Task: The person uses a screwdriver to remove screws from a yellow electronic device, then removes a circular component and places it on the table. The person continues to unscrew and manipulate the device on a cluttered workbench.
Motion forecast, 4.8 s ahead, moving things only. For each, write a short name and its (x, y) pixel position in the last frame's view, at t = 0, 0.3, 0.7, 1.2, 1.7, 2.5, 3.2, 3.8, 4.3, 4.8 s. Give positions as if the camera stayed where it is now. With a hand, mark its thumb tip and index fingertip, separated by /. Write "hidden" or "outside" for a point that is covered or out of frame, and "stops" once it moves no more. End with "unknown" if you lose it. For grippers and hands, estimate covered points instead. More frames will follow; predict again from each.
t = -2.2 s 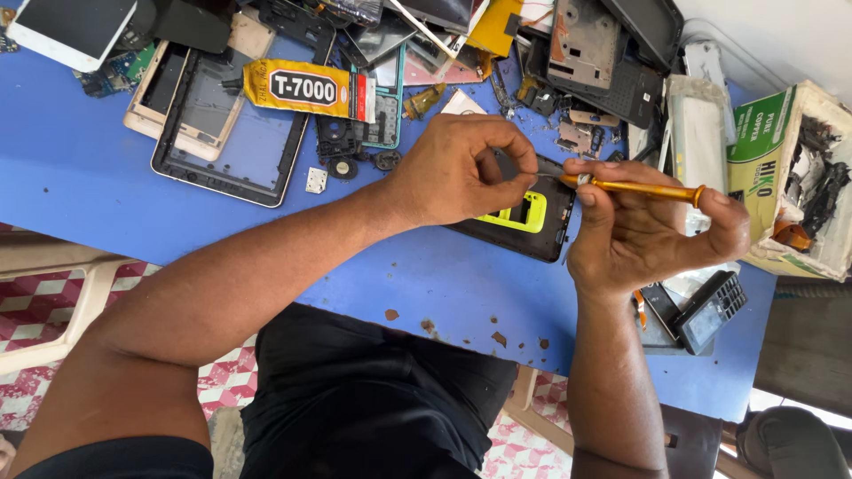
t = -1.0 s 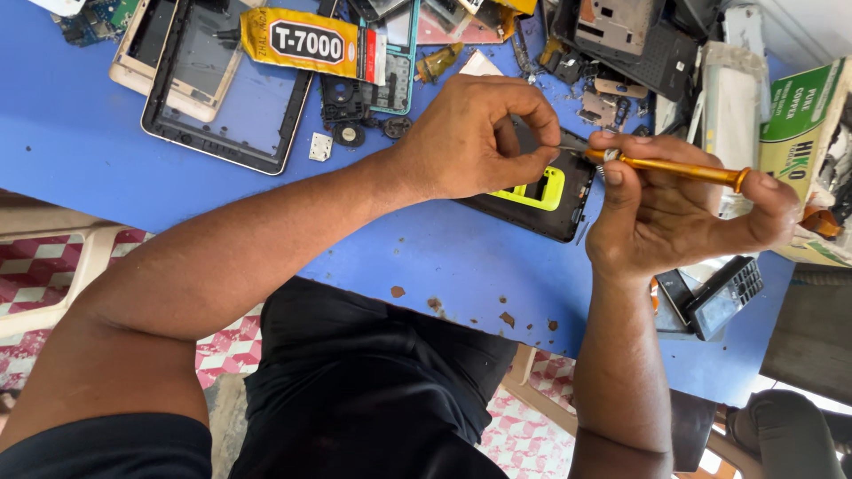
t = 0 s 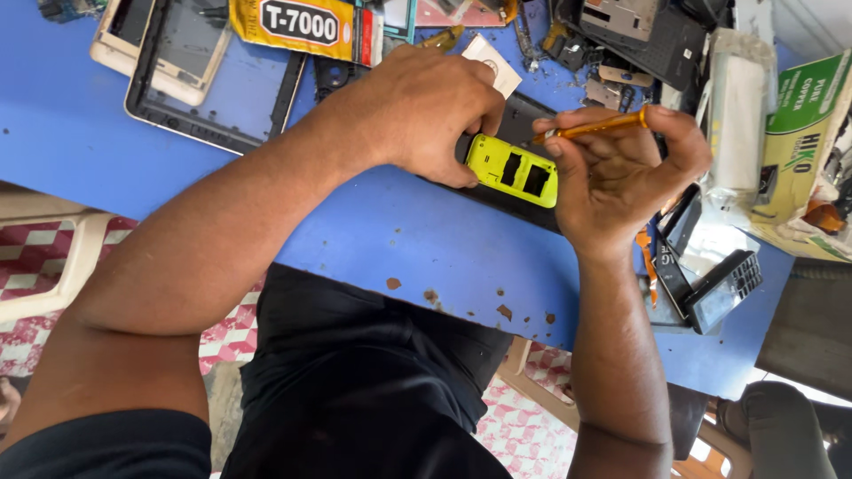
orange precision screwdriver: (594, 126) (621, 134) (618, 135) (575, 129) (568, 141) (561, 132) (518, 153) (512, 153) (498, 149) (508, 149)
yellow phone housing: (514, 172) (509, 178) (501, 167) (505, 173) (505, 172) (504, 175) (498, 171) stops
left hand: (463, 182)/(474, 134) (454, 164)/(479, 119) (456, 188)/(470, 126) (457, 182)/(483, 129) (462, 185)/(490, 128) (457, 150)/(470, 132) (451, 147)/(476, 131) (454, 146)/(479, 134) (446, 138)/(472, 128) (452, 139)/(474, 128)
right hand: (557, 136)/(644, 118) (578, 142)/(676, 122) (583, 150)/(664, 117) (544, 132)/(636, 105) (538, 140)/(622, 131) (536, 128)/(616, 117) (495, 163)/(563, 135) (496, 157)/(556, 138) (488, 152)/(539, 133) (486, 166)/(548, 136)

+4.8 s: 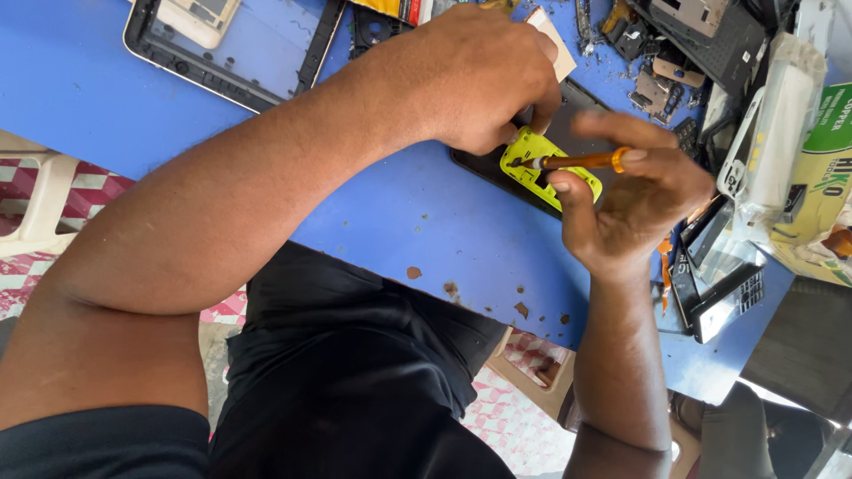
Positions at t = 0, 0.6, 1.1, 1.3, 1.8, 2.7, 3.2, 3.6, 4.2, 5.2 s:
orange precision screwdriver: (575, 161) (571, 162) (593, 150) (567, 169) (568, 160) (692, 153) (605, 175) (608, 174) hidden (708, 160)
yellow phone housing: (549, 172) (551, 171) (550, 170) (549, 167) (556, 175) (578, 183) (570, 177) (573, 174) (665, 158) (613, 141)
small round speaker: hidden hidden hidden hidden hidden hidden (556, 77) (558, 73) (650, 23) (649, 111)
flat white phone battery: (550, 45) (550, 45) (550, 45) (550, 45) (550, 45) (590, 70) (536, 87) (555, 100) (555, 100) hidden
left hand: (501, 133)/(527, 125) (510, 136)/(528, 127) (504, 142)/(531, 128) (507, 141)/(532, 127) (505, 147)/(534, 129) (568, 72)/(569, 53) (531, 117)/(509, 89) (555, 102)/(582, 57) (639, 29)/(651, 6) (642, 119)/(681, 68)
right hand: (542, 174)/(630, 158) (542, 174)/(631, 157) (541, 162)/(650, 144) (532, 169)/(611, 162) (510, 192)/(605, 159) (646, 172)/(721, 104) (555, 204)/(582, 144) (561, 202)/(589, 145) (677, 188)/(667, 130) (652, 148)/(678, 135)

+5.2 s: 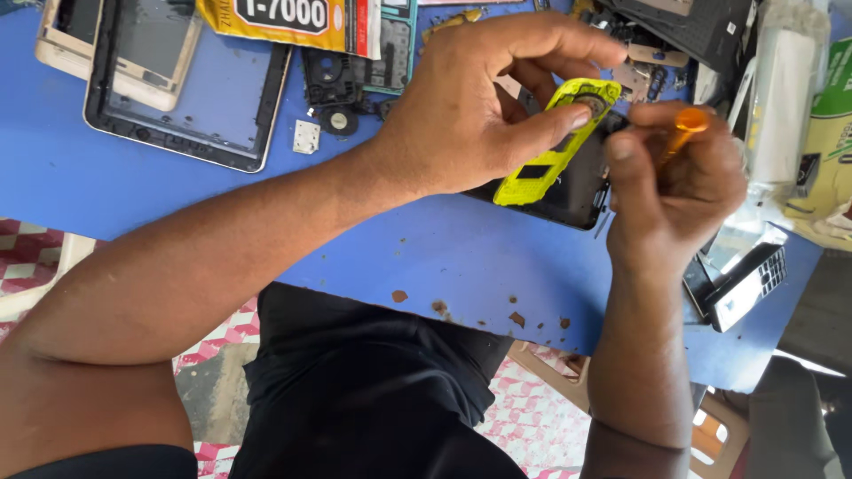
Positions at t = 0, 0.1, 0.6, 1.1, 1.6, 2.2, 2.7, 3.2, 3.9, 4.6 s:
orange precision screwdriver: (672, 146) (644, 152) (672, 162) (605, 177) (629, 167) (650, 169) (633, 164) (623, 166) (590, 174) (600, 158)
yellow phone housing: (555, 144) (550, 159) (553, 160) (546, 173) (554, 164) (556, 164) (561, 167) (549, 163) (562, 167) (540, 159)
small round speaker: (587, 108) (588, 120) (617, 144) (575, 133) (580, 129) (570, 127) (580, 131) (568, 122) (577, 128) (558, 126)
left hand: (583, 116)/(609, 60) (579, 129)/(613, 73) (556, 132)/(602, 73) (561, 148)/(594, 116) (561, 152)/(607, 79) (566, 139)/(585, 107) (570, 155)/(614, 90) (563, 125)/(589, 96) (553, 151)/(596, 94) (547, 128)/(578, 88)
right hand: (612, 140)/(637, 123) (594, 137)/(622, 119) (620, 147)/(654, 139) (591, 156)/(593, 143) (581, 144)/(604, 129) (598, 149)/(628, 127) (587, 140)/(608, 126) (573, 149)/(605, 125) (579, 154)/(584, 143) (550, 159)/(580, 124)

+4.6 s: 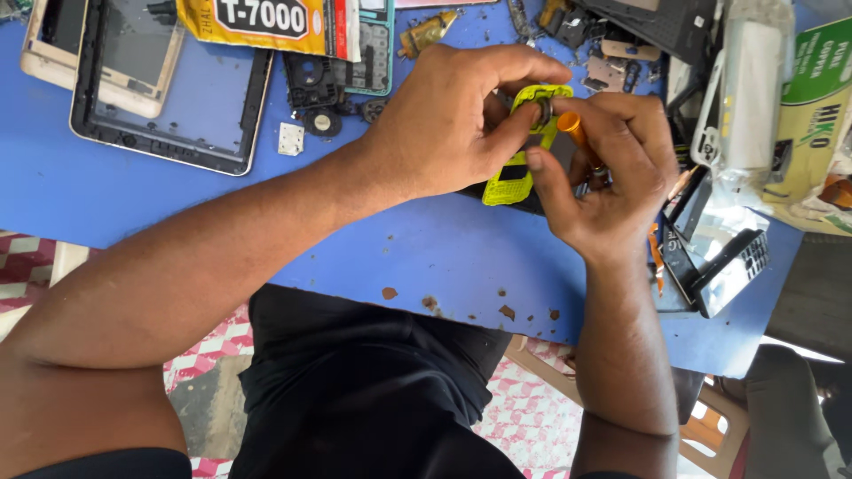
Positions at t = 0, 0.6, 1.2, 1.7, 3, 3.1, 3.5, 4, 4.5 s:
orange precision screwdriver: (583, 144) (619, 137) (628, 115) (635, 96) (579, 137) (584, 146) (642, 134) (604, 142) (602, 137)
yellow phone housing: (524, 146) (521, 144) (519, 143) (507, 128) (524, 122) (518, 139) stops
small round speaker: (541, 113) (596, 145) (600, 126) (603, 110) (527, 138) (524, 140) (520, 134) (527, 128) (523, 124)
right hand: (535, 146)/(561, 110) (604, 146)/(611, 144) (667, 193)/(667, 178) (611, 117)/(618, 106) (554, 137)/(567, 116) (547, 138)/(565, 122) (587, 123)/(612, 112) (569, 135)/(576, 115) (574, 130)/(578, 135)

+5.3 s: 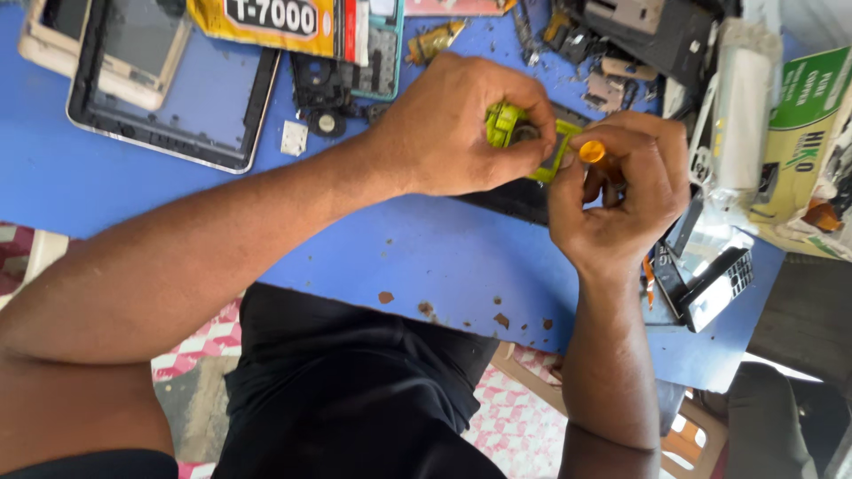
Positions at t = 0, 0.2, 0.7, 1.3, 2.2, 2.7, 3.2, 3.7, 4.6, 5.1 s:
orange precision screwdriver: (594, 165) (583, 174) (584, 173) (561, 177) (592, 207) (584, 205) (567, 197) (619, 192) (569, 202) (561, 194)
small round speaker: (524, 134) (524, 145) (522, 146) (511, 158) (516, 149) (515, 157) (519, 161) (511, 158) stops
left hand: (533, 156)/(537, 144) (542, 165)/(542, 149) (531, 172)/(533, 156) (530, 176)/(518, 154) (536, 168)/(525, 147) (537, 171)/(525, 148) (532, 182)/(520, 157) (548, 161)/(537, 140) (525, 179)/(509, 160) (532, 180)/(506, 157)
right hand: (576, 156)/(578, 154) (573, 158)/(575, 158) (569, 161)/(574, 161) (557, 165)/(563, 166) (580, 157)/(586, 152) (570, 163)/(578, 157) (561, 160)/(572, 163) (627, 176)/(637, 168) (554, 161)/(556, 155) (543, 148)/(557, 151)

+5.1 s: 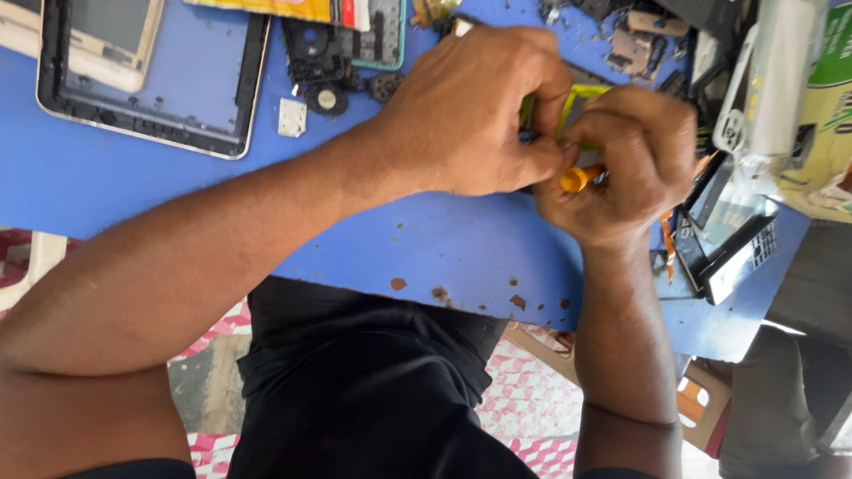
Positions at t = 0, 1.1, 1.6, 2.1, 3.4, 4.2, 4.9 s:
orange precision screwdriver: (586, 176) (603, 138) (591, 163) (593, 143) (617, 209) (598, 220) (583, 231)
yellow phone housing: (564, 113) (552, 135) (537, 138) hidden (540, 137) hidden hidden
small round speaker: (527, 137) (519, 114) (534, 129) hidden (528, 145) (534, 145) (537, 162)
left hand: (554, 161)/(526, 135) (542, 138)/(540, 124) (538, 139)/(547, 128) unknown
right hand: (566, 123)/(583, 127) (586, 123)/(611, 97) (578, 135)/(582, 133) (589, 144)/(586, 132) (594, 146)/(605, 142) (574, 162)/(631, 172) (559, 170)/(611, 183)

